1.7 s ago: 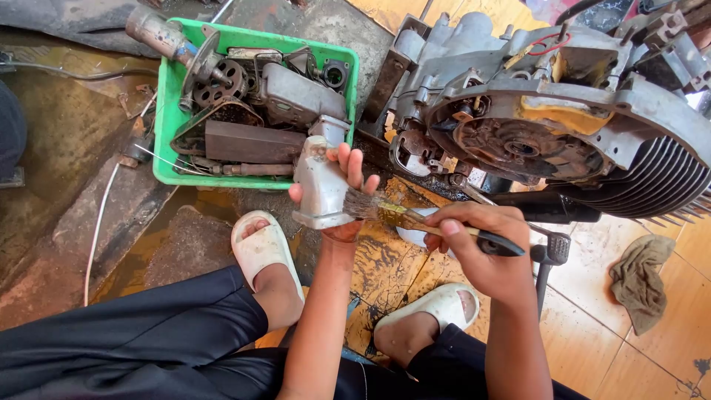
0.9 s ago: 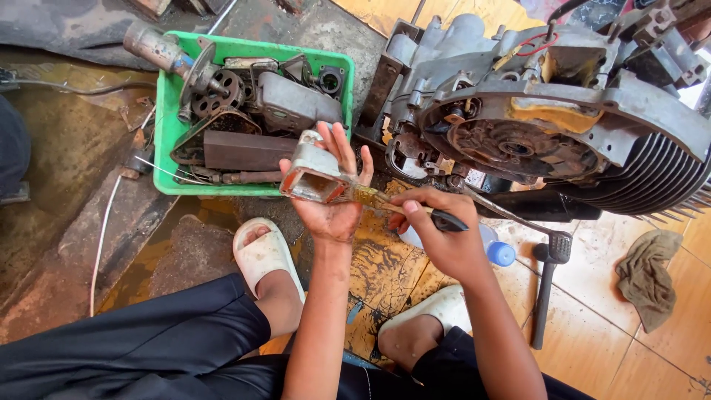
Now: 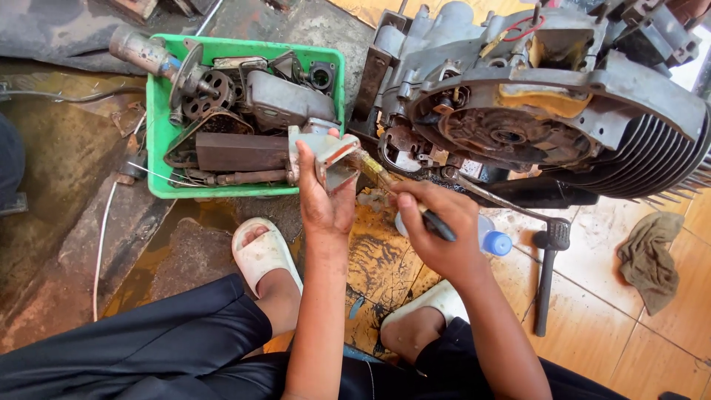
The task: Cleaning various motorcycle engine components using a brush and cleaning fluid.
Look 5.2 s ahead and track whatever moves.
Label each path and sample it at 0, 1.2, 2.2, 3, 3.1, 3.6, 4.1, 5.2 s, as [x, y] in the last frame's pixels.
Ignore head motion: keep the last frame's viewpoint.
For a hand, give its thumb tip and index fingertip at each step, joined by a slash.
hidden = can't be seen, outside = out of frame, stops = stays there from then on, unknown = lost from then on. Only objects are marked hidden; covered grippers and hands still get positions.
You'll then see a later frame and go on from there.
paintbrush with black-tipped wooden handle: [402, 194] [401, 204] [399, 208] [403, 202] [405, 194] [406, 199] [422, 183] [420, 183]
silver flanged intake manifold: [327, 158] [350, 171] [348, 173] [343, 167] [345, 165] [343, 167] stops
left hand: [297, 143]/[319, 136] [333, 151]/[359, 147] [337, 151]/[367, 156] [327, 151]/[352, 153] [327, 152]/[324, 158] [323, 150]/[351, 150] [330, 145]/[357, 140] [313, 156]/[352, 143]
right hand: [399, 197]/[387, 191] [413, 191]/[396, 201] [409, 200]/[389, 208] [416, 189]/[393, 201] [422, 180]/[400, 190] [421, 186]/[398, 198] [437, 173]/[416, 181] [440, 171]/[417, 180]

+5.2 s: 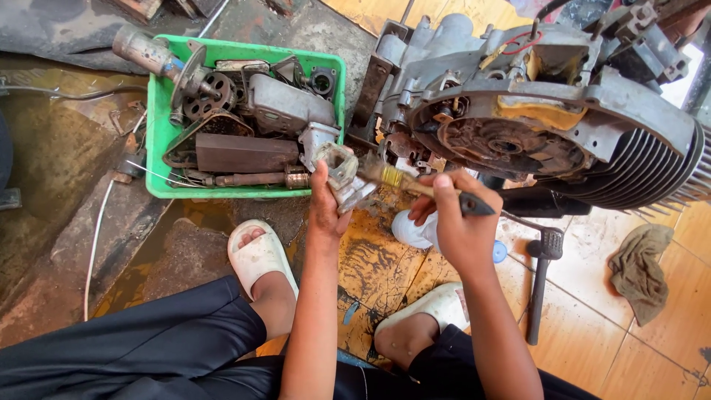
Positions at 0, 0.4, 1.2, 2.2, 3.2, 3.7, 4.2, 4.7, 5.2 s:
paintbrush with black-tipped wooden handle: [422, 189] [419, 211] [417, 213] [414, 213] [400, 236] [401, 228] [406, 229] [387, 219] [373, 220]
silver flanged intake manifold: [343, 176] [332, 191] [353, 227] [357, 236] [354, 234] [360, 232] [359, 227] [274, 165] [280, 148]
left hand: [316, 160]/[353, 148] [307, 170]/[352, 169] [355, 209]/[367, 221] [379, 215]/[380, 233] [361, 207]/[366, 218] [371, 206]/[376, 223] [371, 196]/[377, 212] [275, 143]/[264, 150] [287, 148]/[245, 139]
right hand: [441, 178]/[419, 186] [442, 197]/[416, 207] [426, 191]/[413, 216] [418, 179]/[401, 210] [379, 241]/[381, 238] [392, 232]/[393, 237] [396, 237]/[398, 243] [369, 209]/[371, 214] [355, 211]/[354, 217]

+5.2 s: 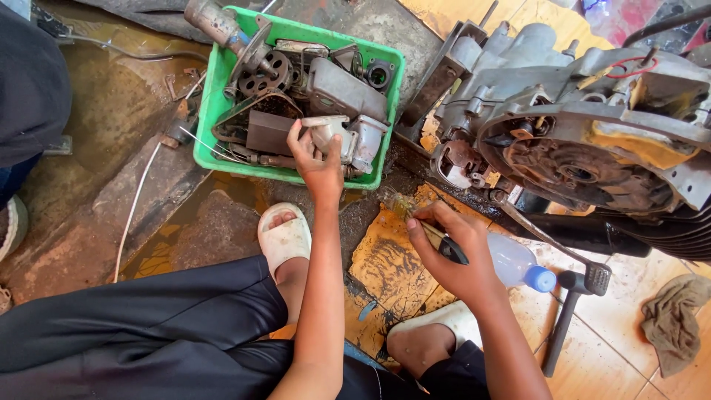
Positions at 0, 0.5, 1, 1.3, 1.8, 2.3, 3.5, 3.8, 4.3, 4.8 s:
paintbrush with black-tipped wooden handle: [428, 228] [412, 203] [404, 214] [406, 201] [394, 171] [401, 188] [474, 200] [634, 212] outside [601, 338]
grimy oval metal cover: [301, 49] [301, 49] [301, 49] hidden hidden hidden [299, 24] [341, 77] [496, 169] [479, 147]
left hand: [337, 138]/[298, 122] [354, 143]/[310, 123] [285, 25]/[283, 25] [312, 40]/[312, 50] [288, 52]/[303, 56] [305, 49]/[303, 57] [318, 22]/[292, 11] [355, 86]/[366, 68] [664, 51]/[600, 60] [540, 94]/[531, 93]
right hand: [411, 215]/[408, 220] [405, 203]/[397, 198] [392, 207]/[396, 214] [396, 182]/[416, 215] [374, 156]/[388, 188] [388, 172]/[387, 198] [462, 194]/[450, 191] [583, 243]/[537, 197] outside [575, 367]/[573, 315]

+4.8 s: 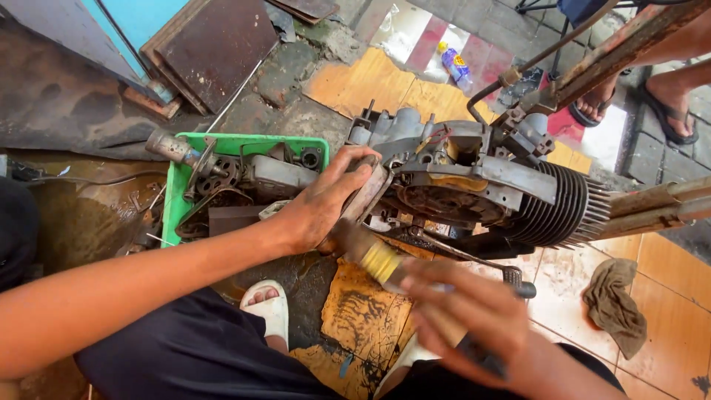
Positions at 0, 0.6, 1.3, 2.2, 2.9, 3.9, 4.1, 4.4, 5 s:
paintbrush with black-tipped wooden handle: [422, 298] [433, 284] [457, 269] [459, 297] [448, 313] [430, 326] [455, 288] [448, 302] [484, 280]
grimy oval metal cover: [358, 202] [365, 227] [368, 232] [380, 240] [388, 232] [390, 222] [384, 233] [379, 240] [370, 255]
left hand: [368, 169]/[380, 163] [376, 193]/[390, 196] [392, 209]/[403, 202] [403, 214]/[413, 209] [407, 221]/[415, 207] [413, 222]/[411, 193] [409, 218]/[409, 200] [401, 211]/[406, 208] [401, 223]/[391, 205]
right hand: [415, 320]/[404, 288] [426, 316]/[416, 293] [446, 290]/[442, 258] [449, 315]/[439, 284] [438, 346]/[430, 305] [410, 356]/[410, 317] [446, 298]/[448, 274] [433, 312]/[435, 286] [470, 288]/[464, 268]

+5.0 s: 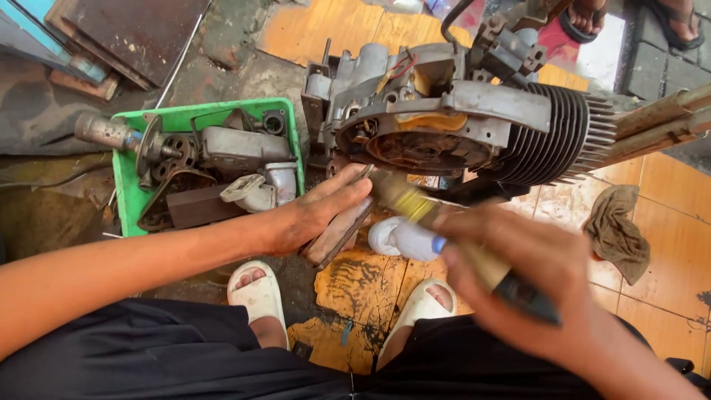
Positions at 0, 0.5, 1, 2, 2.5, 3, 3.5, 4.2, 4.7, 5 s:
paintbrush with black-tipped wooden handle: [461, 242] [492, 233] [487, 227] [435, 275] [396, 300] [411, 272] [432, 245] [421, 290] [424, 269] [442, 238]
grimy oval metal cover: [341, 224] [357, 219] [354, 227] [330, 228] [328, 226] [331, 221] [337, 220] [346, 210] [345, 206] [339, 216]
left hand: [363, 184]/[360, 164] [360, 260]/[396, 178] [381, 254]/[410, 226] [359, 164]/[361, 235] [353, 168]/[339, 224] [350, 157]/[351, 170] [356, 158]/[383, 190] [358, 143]/[386, 161] [350, 141]/[356, 204] [359, 148]/[353, 170]
right hand: [444, 255]/[436, 231] [475, 233]/[465, 222] [478, 222]/[461, 223] [424, 290]/[406, 263] [388, 321]/[368, 305] [394, 291]/[380, 268] [419, 263]/[412, 240] [412, 313]/[390, 291] [405, 273]/[406, 268] [421, 281]/[413, 259]

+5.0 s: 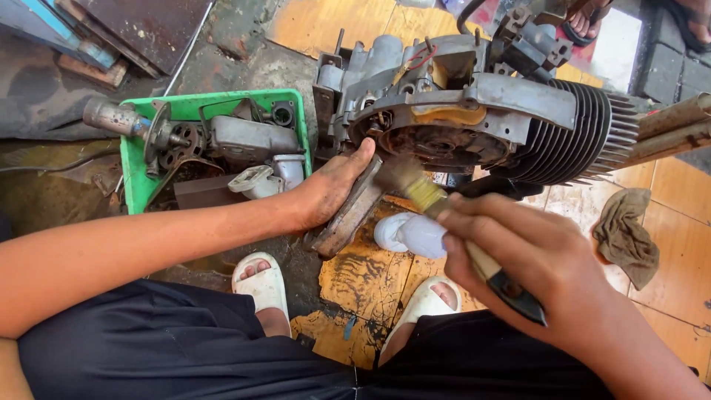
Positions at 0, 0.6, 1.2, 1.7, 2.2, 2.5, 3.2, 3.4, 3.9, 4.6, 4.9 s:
paintbrush with black-tipped wooden handle: [461, 233] [423, 292] [401, 308] [430, 259] [437, 266] [479, 220] [514, 200] [509, 205] [431, 243] [409, 287] [414, 276]
grimy oval metal cover: [349, 209] [353, 202] [343, 198] [342, 193] [344, 212] [338, 215] [346, 219] [339, 223] [328, 202] [333, 210] [337, 203]
left hand: [372, 140]/[363, 163] [369, 136]/[342, 180] [347, 141]/[345, 143] [344, 140]/[342, 137] [384, 161]/[394, 190] [365, 231]/[367, 173] [370, 175]/[395, 205] [363, 168]/[395, 208] [347, 134]/[368, 200] [361, 147]/[357, 207] [367, 137]/[348, 204]
right hand: [437, 277]/[429, 254] [408, 314]/[388, 295] [388, 329]/[373, 315] [410, 267]/[406, 254] [422, 272]/[414, 263] [464, 216]/[455, 212] [508, 189]/[496, 186] [499, 198]/[489, 195] [415, 256]/[401, 235] [409, 302]/[399, 287] [405, 287]/[403, 267]

